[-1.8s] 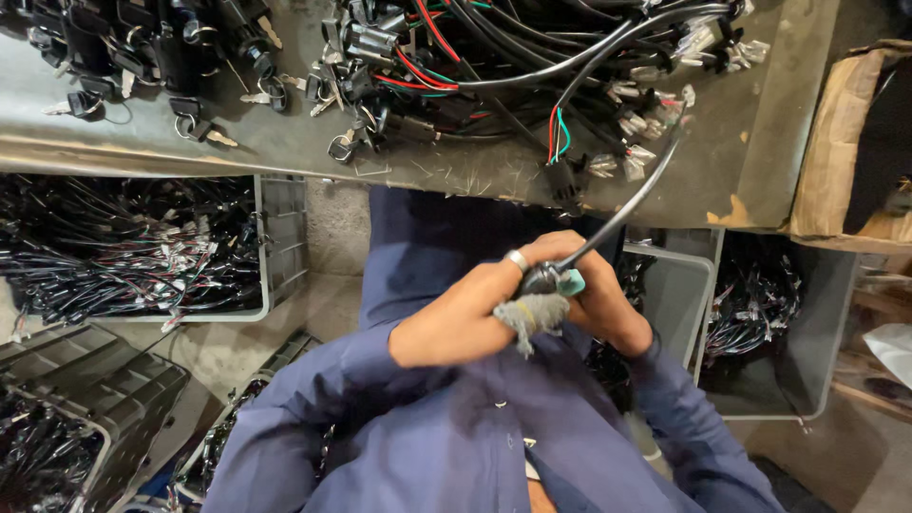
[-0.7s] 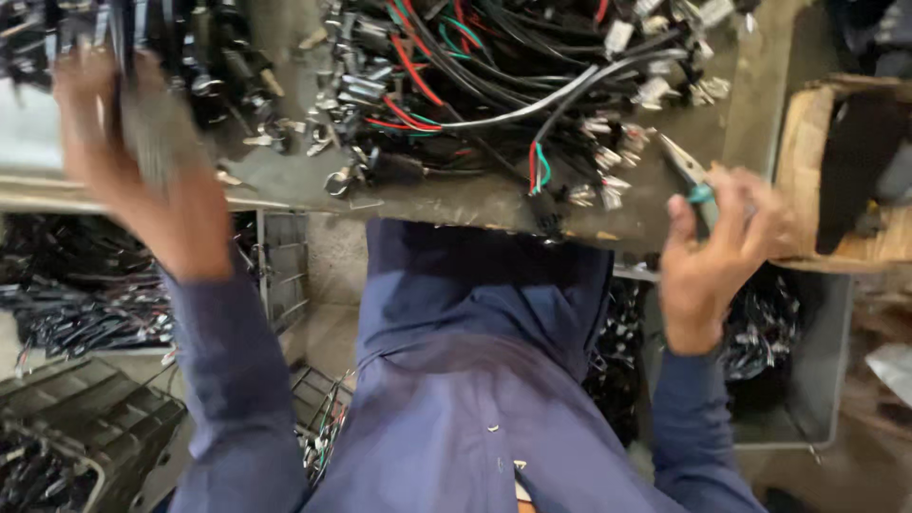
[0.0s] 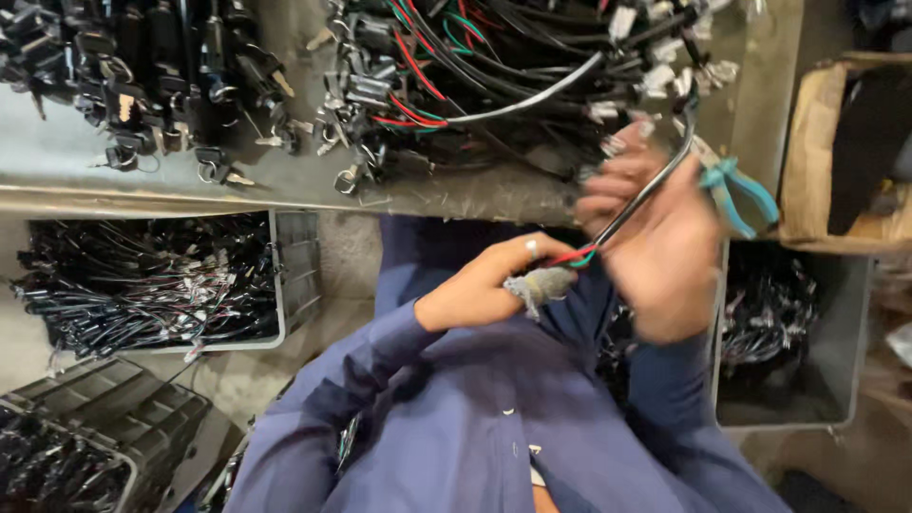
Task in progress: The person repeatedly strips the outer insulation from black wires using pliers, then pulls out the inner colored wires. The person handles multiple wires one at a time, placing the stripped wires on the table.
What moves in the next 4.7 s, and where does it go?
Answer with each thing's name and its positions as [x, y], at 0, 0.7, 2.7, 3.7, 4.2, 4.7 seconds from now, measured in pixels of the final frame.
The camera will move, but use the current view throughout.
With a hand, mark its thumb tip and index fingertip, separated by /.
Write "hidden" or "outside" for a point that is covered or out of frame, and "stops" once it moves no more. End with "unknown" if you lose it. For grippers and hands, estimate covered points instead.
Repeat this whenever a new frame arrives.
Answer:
teal-handled pliers: [720, 177] [720, 177] [720, 177] [560, 190] [556, 167] [564, 163]
ignition switch with black cable: [637, 202] [674, 221] hidden hidden hidden hidden
ignition switch with black cable: [506, 111] [506, 111] [506, 111] [506, 111] [514, 69] [620, 237]
left hand: [549, 280]/[565, 253] [569, 281]/[576, 255] [349, 9]/outside [437, 112]/[464, 64] [369, 109]/[401, 56] [546, 296]/[553, 271]
right hand: [706, 144]/[644, 134] outside/[850, 195] [618, 220]/[616, 198] [552, 205]/[561, 171] [569, 192]/[562, 175] [816, 77]/[758, 117]

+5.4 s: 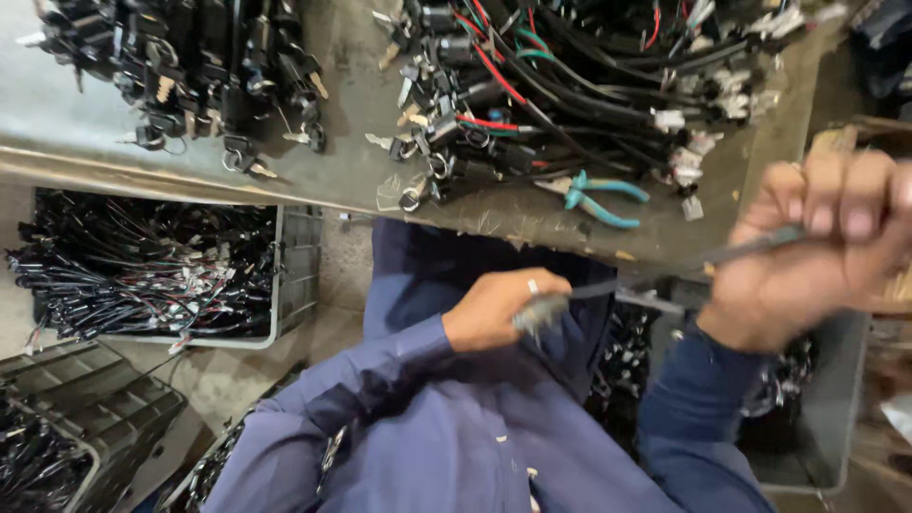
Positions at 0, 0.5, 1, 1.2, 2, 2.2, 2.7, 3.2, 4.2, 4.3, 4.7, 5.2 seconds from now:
teal-handled pliers: [581, 192] [581, 192] [581, 192] [581, 192] [581, 192] [581, 192] [585, 196] [568, 296] [566, 281] [567, 286] [557, 289] [551, 296]
ignition switch with black cable: [670, 268] [634, 222] [644, 238] [650, 240] [602, 198] [617, 227] [605, 180] [614, 225] [564, 182] stops
left hand: [542, 309]/[565, 285] [534, 283]/[543, 266] [542, 285]/[548, 236] [526, 298]/[555, 244] [540, 272]/[544, 234] [561, 287]/[569, 258] [538, 242]/[551, 223] [543, 278]/[557, 253] [520, 285]/[524, 258] [526, 283]/[525, 267] [515, 278]/[510, 258] [492, 289]/[498, 249]
right hand: [872, 173]/[789, 188] [639, 250]/[603, 233] [567, 268]/[576, 254] [555, 271]/[562, 260] [541, 294]/[541, 261] [552, 299]/[548, 273] [580, 224]/[611, 188] [557, 319]/[565, 281] [580, 304]/[570, 267] [582, 308]/[572, 270] [568, 306]/[559, 279] [549, 317]/[551, 285]

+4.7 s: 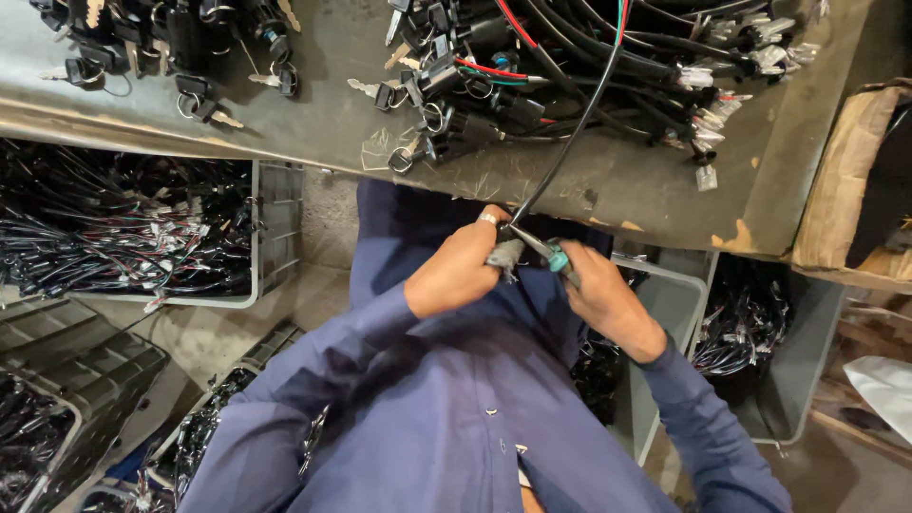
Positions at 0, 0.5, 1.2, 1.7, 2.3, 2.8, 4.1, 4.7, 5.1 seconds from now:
teal-handled pliers: [556, 259] [550, 267] [616, 187] [628, 156] stops
ignition switch with black cable: [573, 140] [575, 144] outside hidden hidden hidden hidden hidden hidden
ignition switch with black cable: [559, 76] [559, 76] [559, 76] [586, 159] [618, 253] [618, 242] [633, 251] [595, 184] [620, 201]
left hand: [512, 247]/[507, 225] [488, 259]/[496, 216] [238, 55]/outside unknown
right hand: [565, 277]/[558, 249] [546, 290]/[550, 256] [604, 222]/[635, 183] [615, 214]/[625, 181] [859, 237]/[767, 265] [814, 200]/[760, 230] [551, 258]/[560, 254] [541, 268]/[539, 225] [556, 267]/[558, 241]

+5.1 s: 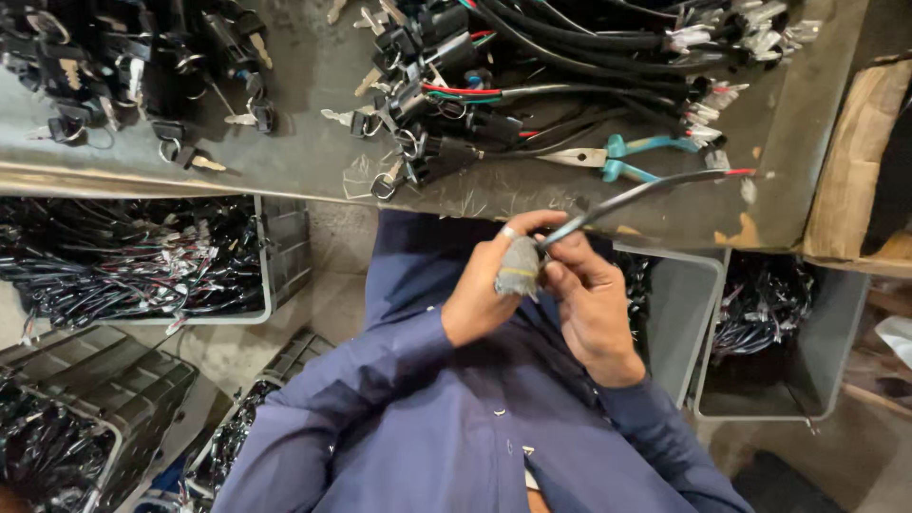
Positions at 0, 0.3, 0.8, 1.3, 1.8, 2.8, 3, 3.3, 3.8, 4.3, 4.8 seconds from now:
teal-handled pliers: [616, 158] [616, 158] [674, 256] [588, 278] [573, 274] [558, 282] [550, 284] [547, 294] [608, 182] [630, 156] [630, 156]
ignition switch with black cable: [616, 201] [662, 213] [595, 150] [633, 255] [576, 158] [579, 173] [583, 171] [585, 184] hidden hidden hidden
ignition switch with black cable: hidden hidden hidden hidden hidden hidden hidden hidden hidden [548, 25] [616, 259]
left hand: [547, 266]/[557, 220] [564, 266]/[570, 231] [516, 216]/[528, 211] [540, 303]/[554, 247] [517, 278]/[523, 239] [491, 269]/[495, 235] [484, 277]/[490, 239] [499, 289]/[511, 245] [210, 116]/[118, 7] [445, 66]/outside [541, 305]/[552, 280]
right hand: [551, 279]/[551, 252] [558, 285]/[559, 260] [601, 269]/[637, 243] [584, 289]/[577, 257] [583, 302]/[572, 256] [557, 294]/[565, 272] [547, 307]/[550, 270] [541, 293]/[547, 275] [602, 224]/[629, 178] [504, 229]/[502, 196] [678, 210]/[635, 181]

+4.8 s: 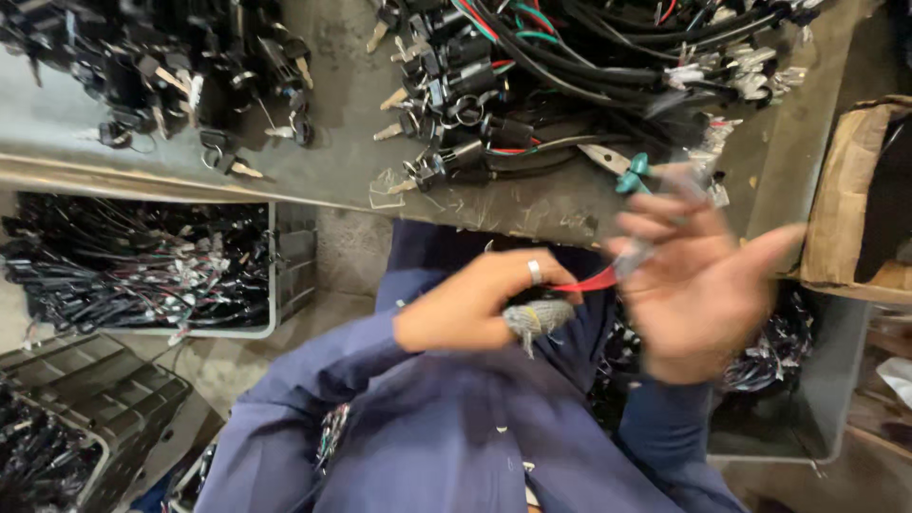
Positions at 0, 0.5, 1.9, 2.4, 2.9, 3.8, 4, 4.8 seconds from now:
teal-handled pliers: [633, 172] [633, 172] [633, 172] [633, 172] [633, 172] [640, 188] [622, 298] [591, 286]
ignition switch with black cable: [627, 264] [695, 302] [646, 278] [643, 237] [622, 225] [610, 190] [602, 199] [576, 216]
left hand: [556, 306]/[566, 283] [609, 332]/[624, 304] [539, 303]/[563, 259] [554, 259]/[550, 231] [547, 281]/[554, 238] [538, 244]/[546, 221] [532, 246]/[550, 227] [532, 293]/[548, 247]
right hand: [685, 219]/[644, 194] [875, 260]/[814, 254] [569, 288]/[576, 279] [572, 282]/[565, 248] [552, 313]/[556, 264] [634, 215]/[673, 195] [594, 330]/[608, 301] [602, 315]/[587, 260]

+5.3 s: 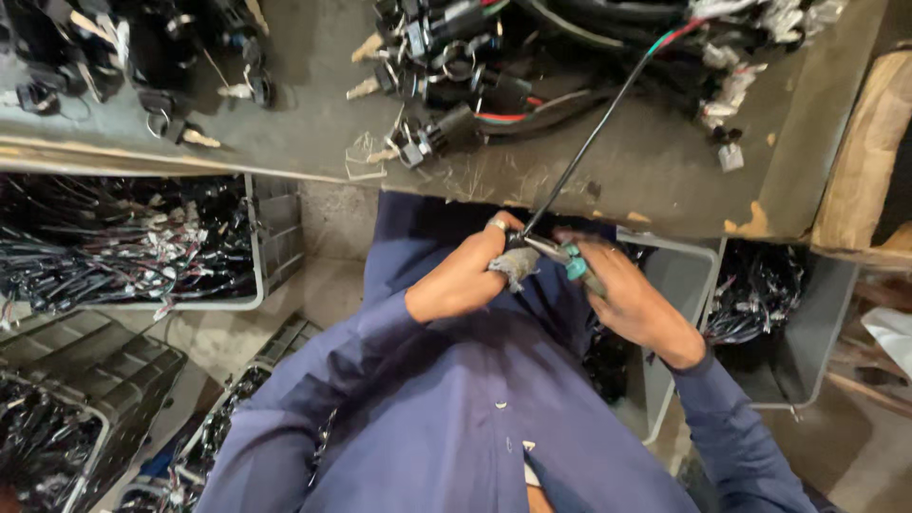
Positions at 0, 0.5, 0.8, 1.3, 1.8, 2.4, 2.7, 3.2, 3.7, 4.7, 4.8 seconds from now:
teal-handled pliers: [571, 262] [560, 264] [555, 275] [568, 278] [611, 192] [618, 119] stops
ignition switch with black cable: [580, 154] [580, 156] [582, 158] [605, 182] hidden hidden hidden hidden hidden hidden hidden
ignition switch with black cable: [556, 103] [556, 103] [556, 103] [556, 103] [568, 137] [622, 231] [631, 251] [670, 262] [640, 227] [659, 186] [671, 215]
left hand: [528, 255]/[524, 242] [495, 265]/[502, 225] [488, 265]/[496, 225] [522, 303]/[539, 246] [381, 180]/[398, 122] [555, 285]/[582, 266] [553, 289]/[562, 265] [554, 303]/[571, 280] [529, 281]/[547, 254] [544, 267]/[552, 236] [539, 263]/[550, 214]
right hand: [590, 293]/[570, 246] [566, 281]/[565, 256] [552, 299]/[556, 262] [550, 277]/[546, 251] [608, 218]/[626, 169] [759, 143]/[691, 144] [866, 177]/[816, 190] outside [790, 185]/[714, 216] [586, 241]/[591, 214] [590, 247]/[597, 224]

